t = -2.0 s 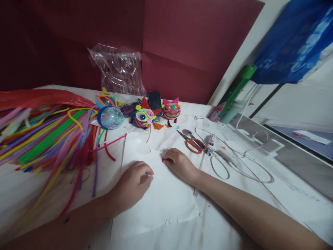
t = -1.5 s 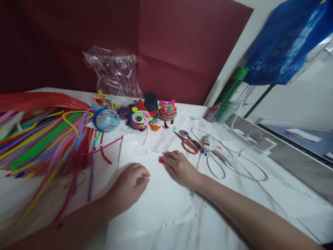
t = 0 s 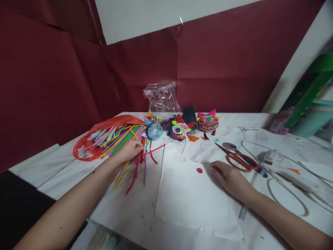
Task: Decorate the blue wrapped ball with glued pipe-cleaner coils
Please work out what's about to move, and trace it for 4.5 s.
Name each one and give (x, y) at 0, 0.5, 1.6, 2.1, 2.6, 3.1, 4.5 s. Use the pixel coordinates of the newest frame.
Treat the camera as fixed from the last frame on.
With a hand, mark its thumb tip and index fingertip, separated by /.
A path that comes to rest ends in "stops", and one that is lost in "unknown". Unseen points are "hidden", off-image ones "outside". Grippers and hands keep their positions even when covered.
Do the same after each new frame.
magenta pipe cleaner: (155, 149) (139, 137) (196, 180) (195, 186) (193, 183) (190, 179) (190, 181)
left hand: (143, 148)/(142, 152) (140, 140)/(141, 142) (197, 183)/(193, 192) (192, 186)/(187, 192) (192, 185)/(187, 189) (188, 184)/(185, 186) (191, 185)/(188, 188)
right hand: (213, 169)/(210, 169) (214, 167)/(210, 168) (201, 180)/(198, 183) (203, 186)/(197, 191) (198, 186)/(194, 191) (196, 180)/(190, 185) (193, 180)/(193, 186)

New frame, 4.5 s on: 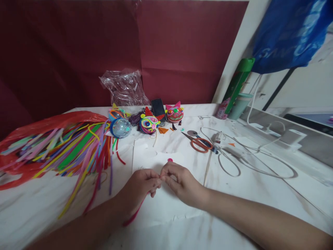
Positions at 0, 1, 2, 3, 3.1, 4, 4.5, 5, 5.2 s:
magenta pipe cleaner: (160, 178) (161, 181) (159, 179) (161, 182) (162, 184) (162, 182) (162, 179) (163, 187) (160, 181)
left hand: (162, 182)/(160, 186) (158, 183)/(157, 189) (154, 182)/(155, 190) (157, 182)/(158, 190) (157, 184)/(158, 192) (158, 182)/(159, 189) (156, 181)/(156, 187) (157, 189)/(159, 196) (155, 185)/(156, 190)
right hand: (163, 176)/(163, 183) (166, 180)/(162, 184) (161, 181)/(163, 183) (167, 182)/(164, 187) (167, 185)/(163, 191) (168, 182)/(164, 188) (166, 179)/(165, 185) (165, 187)/(165, 195) (162, 182)/(163, 187)

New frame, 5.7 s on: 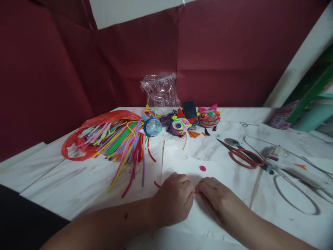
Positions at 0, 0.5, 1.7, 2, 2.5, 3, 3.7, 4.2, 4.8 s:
magenta pipe cleaner: (195, 192) (196, 186) (197, 193) (196, 184) (196, 185) (197, 185) (197, 183) (196, 182) (198, 185)
left hand: (191, 193)/(191, 200) (190, 189)/(189, 195) (190, 192)/(190, 199) (191, 184)/(190, 191) (191, 186)/(191, 194) (191, 185)/(191, 192) (191, 184)/(191, 190) (191, 182)/(191, 189) (194, 186)/(191, 193)
right hand: (201, 194)/(197, 200) (202, 188)/(200, 195) (202, 194)/(201, 203) (201, 184)/(200, 189) (203, 186)/(200, 192) (205, 184)/(201, 190) (204, 185)/(203, 192) (200, 186)/(199, 191) (207, 186)/(204, 193)

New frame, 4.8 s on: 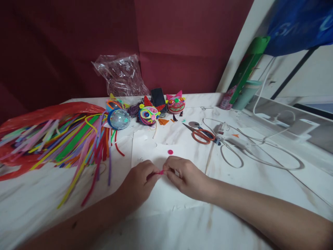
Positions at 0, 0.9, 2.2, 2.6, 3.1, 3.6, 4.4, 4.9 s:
right hand: (169, 171)/(166, 178) (163, 167)/(166, 174) (163, 171)/(164, 176) (167, 173)/(166, 179) (162, 171)/(163, 177) (168, 174)/(167, 181) (168, 169)/(166, 176) (162, 172)/(161, 175)

